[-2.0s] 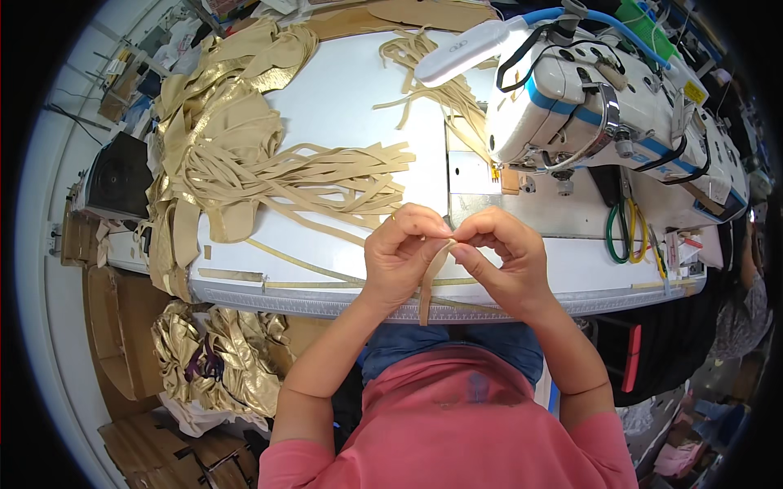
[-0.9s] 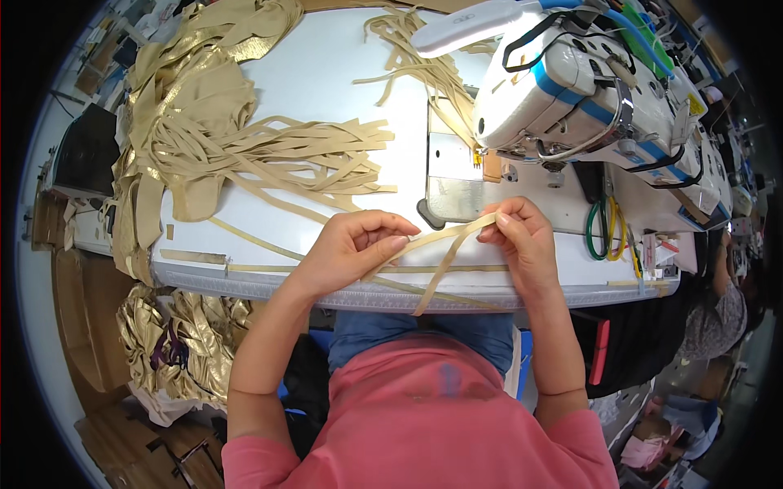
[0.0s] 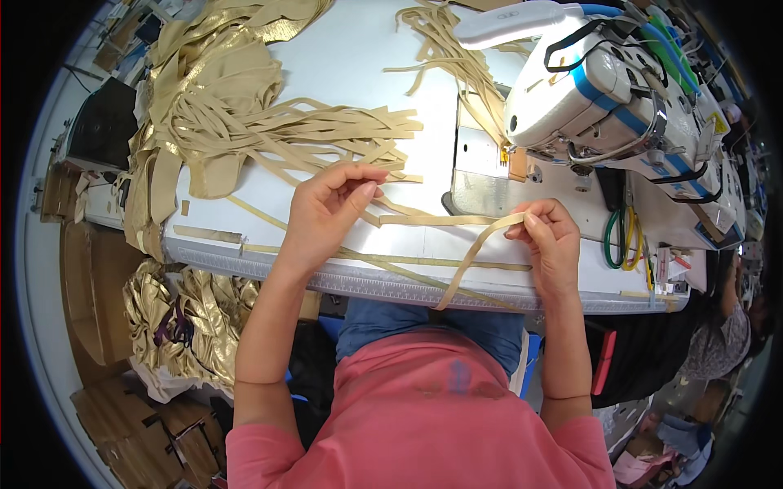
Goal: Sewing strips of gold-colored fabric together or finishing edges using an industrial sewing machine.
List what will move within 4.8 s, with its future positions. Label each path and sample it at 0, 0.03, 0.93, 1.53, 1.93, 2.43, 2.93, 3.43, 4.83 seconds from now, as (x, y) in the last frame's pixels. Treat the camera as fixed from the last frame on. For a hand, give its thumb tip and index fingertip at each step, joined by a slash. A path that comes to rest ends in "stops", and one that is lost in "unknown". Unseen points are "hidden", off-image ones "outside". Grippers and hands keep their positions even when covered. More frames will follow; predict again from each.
narrow gold fabric strip: (495, 222) (495, 223) (496, 228) (485, 231) (466, 227) (466, 222) (441, 209) (489, 189) (426, 191)
left hand: (375, 192)/(386, 176) (374, 190)/(386, 174) (492, 221)/(502, 204) (492, 238)/(495, 222) (484, 231)/(481, 222) (490, 226)/(484, 215) (490, 190)/(479, 189) (473, 189)/(478, 180) (484, 164)/(489, 157)
right hand: (528, 215)/(525, 213) (528, 215)/(525, 213) (516, 223)/(516, 222) (505, 228)/(506, 223) (497, 236)/(500, 231) (501, 230)/(504, 226) (518, 222)/(512, 204) (508, 214)/(499, 196) (511, 195)/(505, 174)

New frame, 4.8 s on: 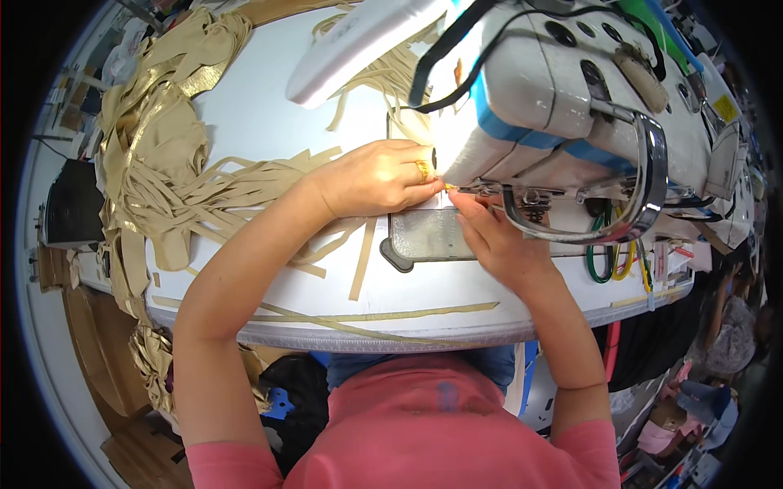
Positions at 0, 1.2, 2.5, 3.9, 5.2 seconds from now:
narrow gold fabric strip: hidden hidden hidden (254, 226) (447, 258)
left hand: (428, 193)/(432, 184) (429, 193)/(431, 184) (345, 114)/(356, 95) (227, 233)/(234, 238) (419, 263)/(417, 254)
right hand: (471, 216)/(458, 196) (514, 205)/(518, 201) (524, 183)/(521, 178) (280, 226)/(281, 236) (472, 260)/(469, 263)

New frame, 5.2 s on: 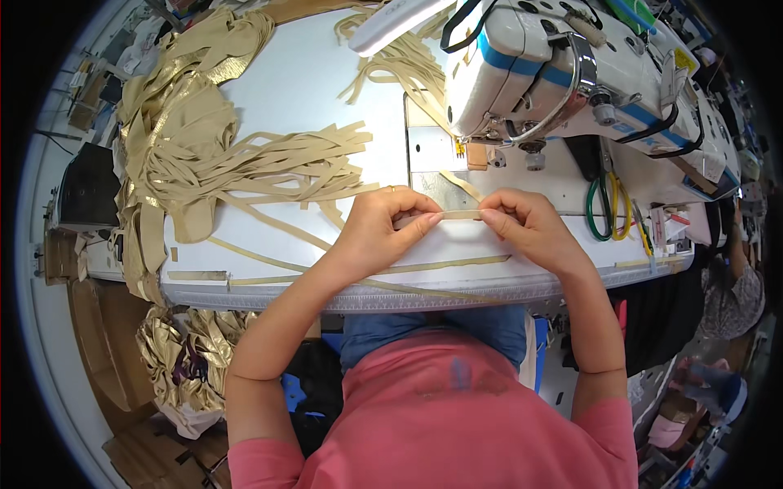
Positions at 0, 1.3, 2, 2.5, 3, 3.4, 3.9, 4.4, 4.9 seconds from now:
narrow gold fabric strip: (460, 215) (456, 244) (461, 239) (461, 226) (458, 191) (438, 183) (456, 189) (451, 175) (453, 158)
left hand: (436, 219)/(433, 214) (448, 239)/(447, 225) (455, 232)/(458, 223) (457, 229)/(456, 225) (456, 186)/(446, 189) (411, 166)/(407, 165) (448, 193)/(446, 184) (435, 187)/(449, 174) (436, 164)/(449, 154)
right hand: (483, 216)/(480, 221) (462, 237)/(459, 223) (469, 219)/(466, 218) (472, 218)/(472, 218) (485, 203)/(481, 191) (472, 207)/(464, 193) (470, 207)/(466, 194) (468, 202)/(462, 185) (472, 185)/(465, 167)

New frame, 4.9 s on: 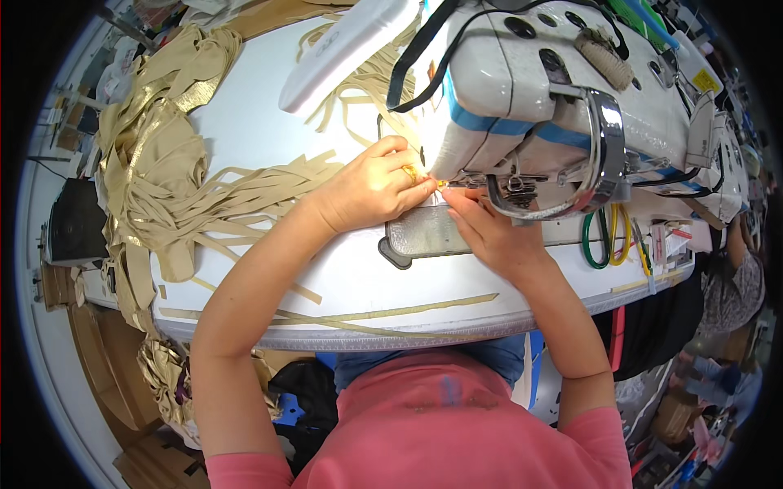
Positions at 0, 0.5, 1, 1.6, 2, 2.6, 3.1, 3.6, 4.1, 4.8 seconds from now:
narrow gold fabric strip: (436, 186) (436, 185) (357, 139) (360, 138) (362, 138) (358, 136) (353, 135) (344, 133) stops
left hand: (417, 194)/(430, 183) (418, 194)/(433, 182) (418, 188)/(433, 178) (419, 190)/(431, 181) (419, 191)/(434, 183) (419, 188)/(430, 179) (418, 184)/(423, 177) (415, 181)/(420, 173) (347, 144)/(352, 127) (188, 233)/(185, 222)
right hand: (457, 214)/(449, 197) (458, 211)/(448, 193) (473, 208)/(471, 189) (504, 195)/(510, 187) (503, 196)/(511, 181) (497, 194)/(509, 182) (500, 192)/(506, 186) (496, 184)/(497, 176) (503, 179)/(505, 166) (489, 192)/(485, 189)

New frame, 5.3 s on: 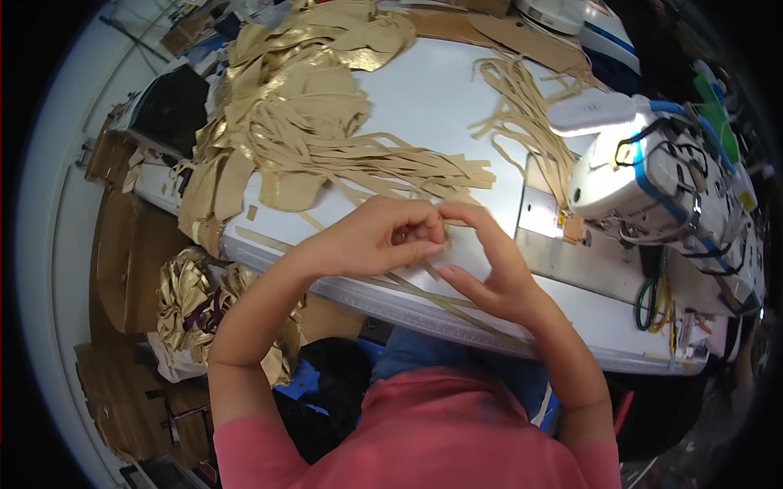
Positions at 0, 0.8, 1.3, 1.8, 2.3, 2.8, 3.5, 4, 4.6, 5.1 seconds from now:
narrow gold fabric strip: (428, 264) (488, 262) (493, 269) (501, 285) (536, 277) (529, 278) (541, 254) (524, 241) (538, 235) (539, 230)
left hand: (431, 248)/(428, 241) (475, 265)/(472, 263) (487, 269)/(489, 263) (500, 276)/(501, 268) (536, 291)/(539, 276) (534, 285)/(531, 274) (540, 251)/(530, 249) (523, 220)/(525, 211) (534, 238)/(545, 232) (534, 225)/(540, 222)
right hand: (454, 260)/(455, 222) (505, 270)/(504, 267) (508, 267)/(499, 264) (519, 278)/(520, 270) (559, 280)/(561, 279) (551, 276)/(551, 274) (560, 275)/(558, 262) (555, 274)/(555, 260) (554, 260)/(555, 241) (556, 255)/(557, 237)

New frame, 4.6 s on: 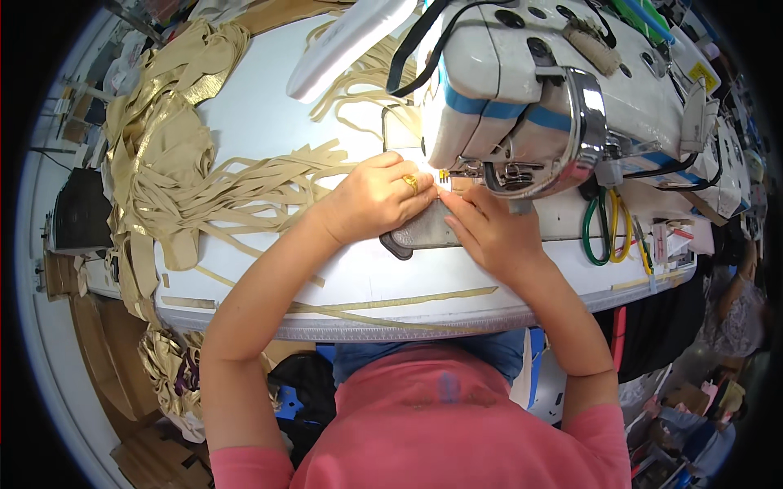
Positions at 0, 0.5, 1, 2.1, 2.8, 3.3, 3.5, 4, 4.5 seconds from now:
narrow gold fabric strip: (438, 191) (439, 183) (436, 182) (436, 180) (435, 176) (428, 169) (414, 162) (377, 144) (377, 144)
left hand: (420, 203)/(430, 192) (420, 187)/(425, 181) (423, 185)/(422, 180) (426, 183)/(422, 178) (423, 180)/(421, 175) (414, 175)/(415, 167) (429, 170)/(436, 161) (194, 192)/(193, 185) (183, 215)/(184, 206)
right hand: (457, 219)/(448, 197) (459, 210)/(450, 191) (459, 210)/(450, 188) (504, 189)/(503, 189) (500, 195)/(508, 190) (501, 190)/(502, 183) (512, 182)/(514, 171) (501, 178)/(498, 170) (504, 182)/(500, 174)

